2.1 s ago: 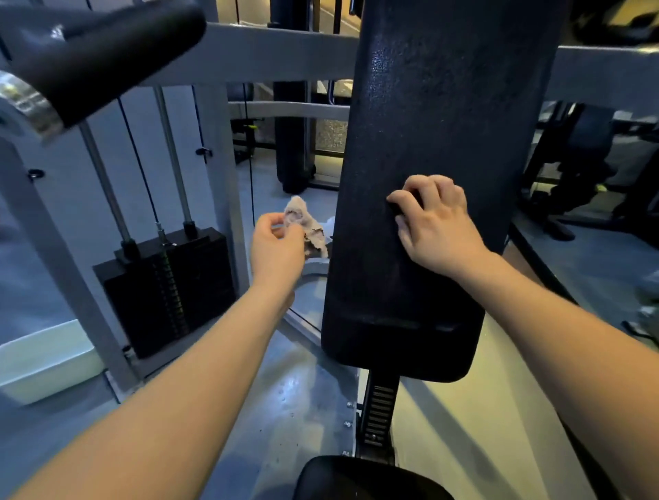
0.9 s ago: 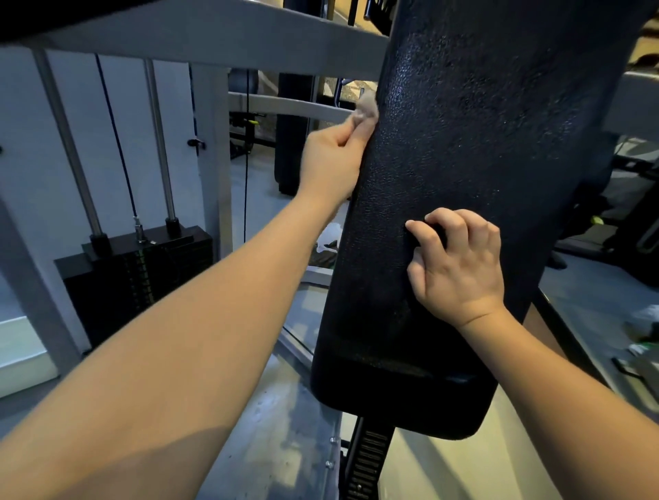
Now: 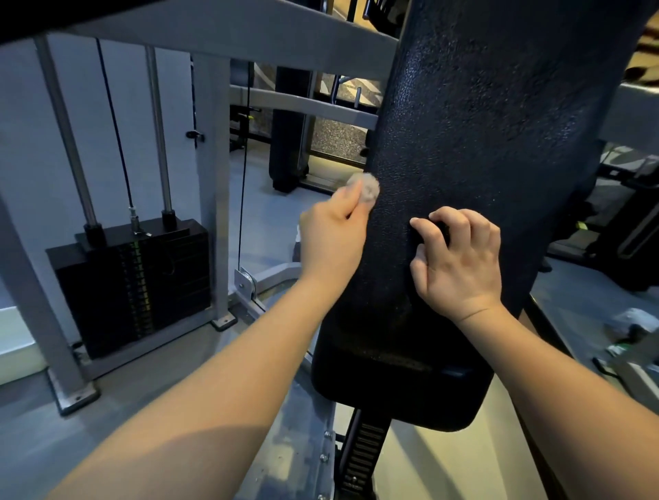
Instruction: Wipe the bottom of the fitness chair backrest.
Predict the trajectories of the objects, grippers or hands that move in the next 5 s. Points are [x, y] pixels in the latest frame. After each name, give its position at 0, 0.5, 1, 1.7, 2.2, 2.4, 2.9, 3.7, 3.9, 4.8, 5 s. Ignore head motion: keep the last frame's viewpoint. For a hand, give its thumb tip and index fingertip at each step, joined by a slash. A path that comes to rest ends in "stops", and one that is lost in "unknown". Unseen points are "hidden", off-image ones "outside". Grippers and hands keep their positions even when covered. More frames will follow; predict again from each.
crumpled white wipe: [366, 189] [388, 81] [405, 95] [365, 137] [346, 210] [336, 244] [354, 202] [348, 215] [340, 240] [334, 269] [318, 331]
left hand: [365, 196]/[370, 197] [393, 81]/[391, 77] [397, 96]/[406, 102] [366, 155]/[368, 146] [342, 230]/[345, 220] [340, 245]/[351, 254] [344, 209]/[358, 212] [340, 225]/[352, 229] [332, 257]/[341, 264] [332, 268]/[347, 269] [315, 330]/[329, 344]
right hand: [424, 245]/[423, 217] [422, 247]/[422, 217] [421, 247]/[422, 218] [424, 247]/[423, 219] [423, 247]/[423, 219] [423, 246]/[423, 218] [424, 246]/[424, 219] [425, 264]/[427, 225] stops

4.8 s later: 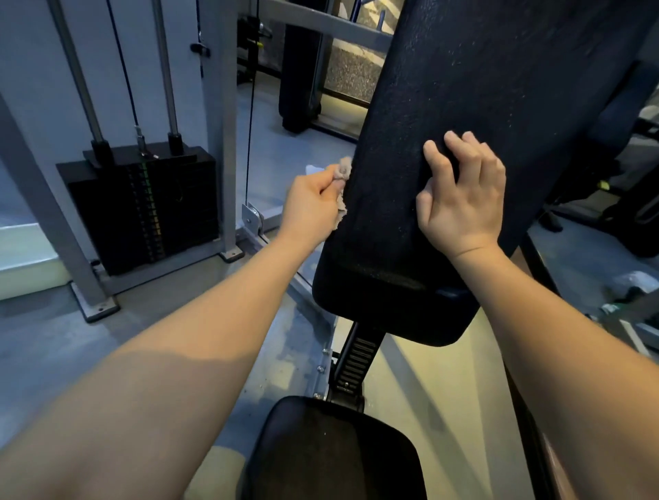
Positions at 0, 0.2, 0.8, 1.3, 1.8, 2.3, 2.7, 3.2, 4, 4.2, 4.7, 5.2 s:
crumpled white wipe: [341, 186] [321, 246] [328, 249] [316, 274] [319, 247] [314, 256] [310, 284] [311, 295] [347, 162] [331, 222] [357, 239] [463, 203]
left hand: [338, 184]/[353, 186] [318, 245]/[331, 258] [316, 258]/[335, 256] [315, 276]/[326, 279] [316, 242]/[329, 246] [314, 256]/[323, 257] [305, 284]/[315, 301] [306, 301]/[320, 294] [343, 172]/[363, 175] [331, 220]/[342, 213] [355, 224]/[364, 224] [390, 191]/[409, 193]
right hand: [433, 182]/[441, 140] [433, 182]/[441, 140] [396, 210]/[427, 159] [383, 216]/[424, 159] [377, 219]/[423, 160] [376, 220]/[424, 160] [376, 219]/[425, 160] [376, 219]/[424, 160] [379, 219]/[426, 162] [379, 220]/[426, 162] [384, 250]/[395, 218] [477, 206]/[474, 178]

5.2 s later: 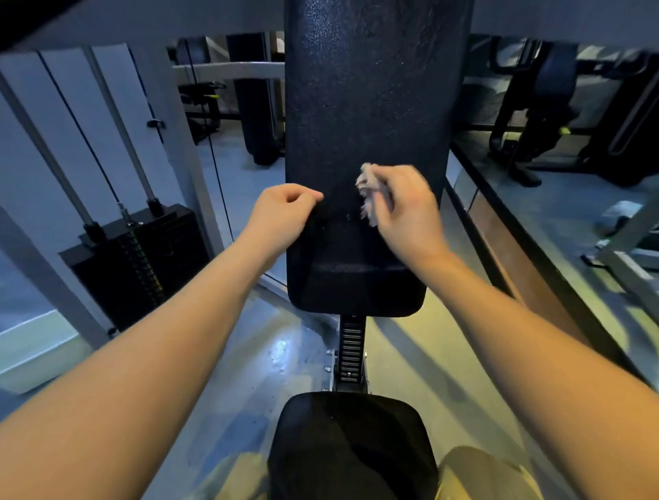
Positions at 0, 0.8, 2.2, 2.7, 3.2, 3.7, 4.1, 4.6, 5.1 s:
crumpled white wipe: [369, 192] [395, 93] [327, 132] [323, 144] [312, 130] [295, 148] [291, 188] [305, 205] [328, 204]
left hand: [309, 199]/[326, 195] [312, 207]/[294, 147] [312, 207]/[292, 150] [308, 206]/[292, 149] [308, 206]/[292, 151] [277, 207]/[275, 208] [253, 227]/[255, 238] [274, 231]/[277, 185] [297, 249]/[291, 194]
right hand: [378, 191]/[370, 170] [417, 105]/[405, 97] [354, 144]/[335, 139] [348, 148]/[333, 151] [339, 131]/[324, 132] [324, 141]/[305, 143] [323, 192]/[306, 193] [333, 211]/[320, 213] [351, 212]/[342, 212]

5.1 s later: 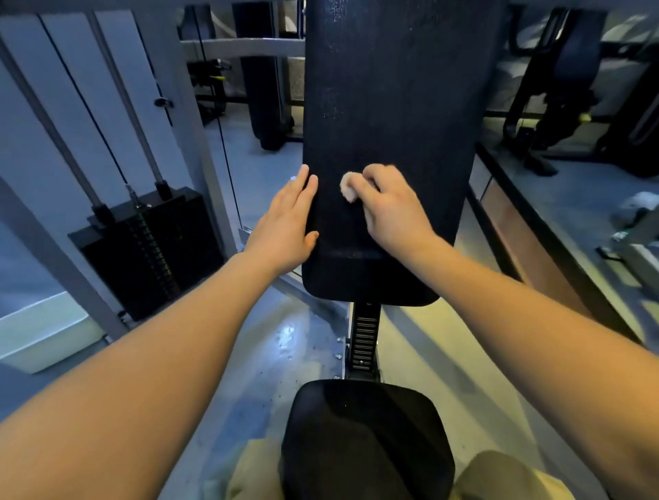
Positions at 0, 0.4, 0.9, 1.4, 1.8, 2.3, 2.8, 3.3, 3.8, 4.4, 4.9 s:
crumpled white wipe: [349, 187] [381, 148] [396, 173] [403, 131] [375, 227] [397, 231] [414, 239] [421, 258] [424, 241] [423, 245] [412, 221]
left hand: [314, 233]/[310, 175] [323, 219]/[330, 163] [335, 204]/[333, 175] [340, 216]/[333, 177] [343, 222]/[332, 166] [360, 224]/[368, 152] [356, 224]/[367, 156] [359, 229]/[368, 159] [357, 227]/[369, 164] [357, 227]/[369, 164] [355, 228]/[368, 169]
right hand: [373, 195]/[363, 195] [411, 161]/[395, 158] [405, 169]/[409, 153] [417, 141]/[416, 135] [399, 235]/[381, 227] [421, 239]/[403, 231] [436, 245]/[420, 239] [438, 275]/[425, 263] [439, 259]/[429, 242] [432, 257]/[430, 242] [428, 236]/[422, 218]

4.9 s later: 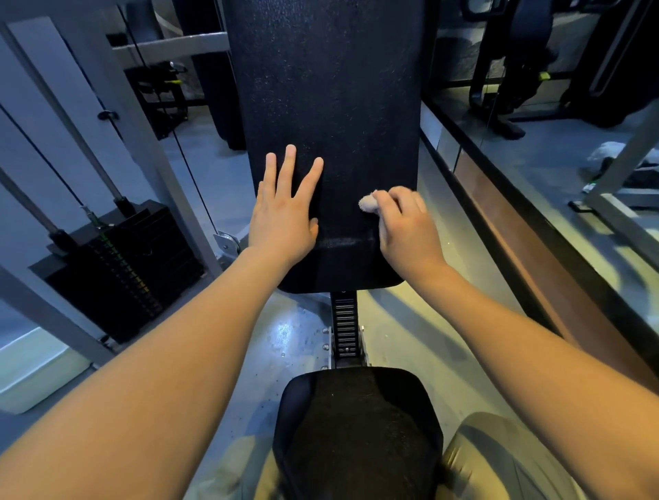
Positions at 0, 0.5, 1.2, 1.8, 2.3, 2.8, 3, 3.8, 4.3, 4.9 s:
crumpled white wipe: [369, 203] [369, 196] [357, 226] [345, 224] [325, 234] [316, 228] [322, 288] [313, 255] [304, 247] [300, 285]
left hand: [313, 218]/[314, 156] [306, 221]/[311, 161] [298, 283]/[282, 210] [295, 283]/[282, 210] [296, 284]/[275, 212] [296, 285]/[267, 214] [297, 283]/[268, 214] [297, 284]/[268, 214] [296, 283]/[267, 214] [282, 280]/[266, 280]
right hand: [386, 215]/[378, 199] [379, 191]/[374, 177] [369, 230]/[360, 208] [354, 239]/[356, 209] [340, 252]/[329, 228] [337, 242]/[330, 220] [339, 299]/[329, 276] [327, 265]/[318, 257] [319, 254]/[313, 239] [324, 290]/[311, 278]

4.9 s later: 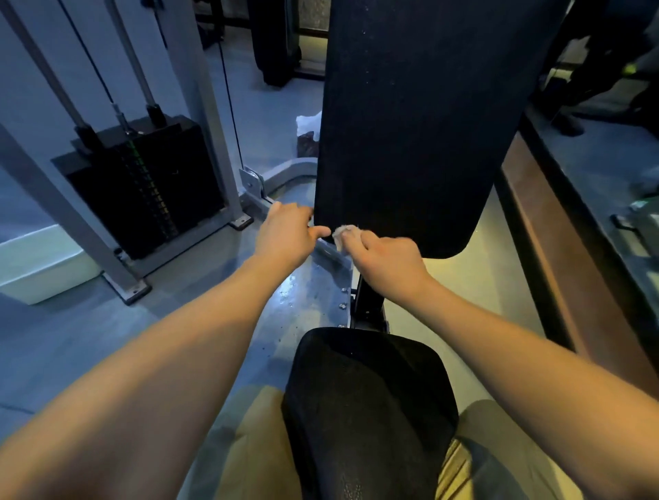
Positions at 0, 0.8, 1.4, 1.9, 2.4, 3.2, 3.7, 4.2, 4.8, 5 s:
crumpled white wipe: [344, 237] [326, 126] [337, 116] [339, 262] [364, 230] [377, 113] [359, 111] [364, 221] [386, 233] [454, 138]
left hand: [327, 228]/[308, 224] [276, 218]/[282, 207] [279, 209]/[287, 200] [297, 231]/[305, 229] [339, 207]/[341, 203] [370, 85]/[381, 72] [349, 107]/[351, 102] [356, 233]/[350, 236] [358, 184]/[359, 118] [358, 184]/[358, 117]
right hand: [368, 247]/[357, 232] [348, 122]/[347, 110] [357, 116]/[356, 96] [356, 276]/[348, 257] [387, 217]/[383, 216] [383, 105]/[389, 91] [383, 114]/[369, 98] [379, 237]/[372, 223] [410, 249]/[398, 225] [473, 152]/[472, 133]

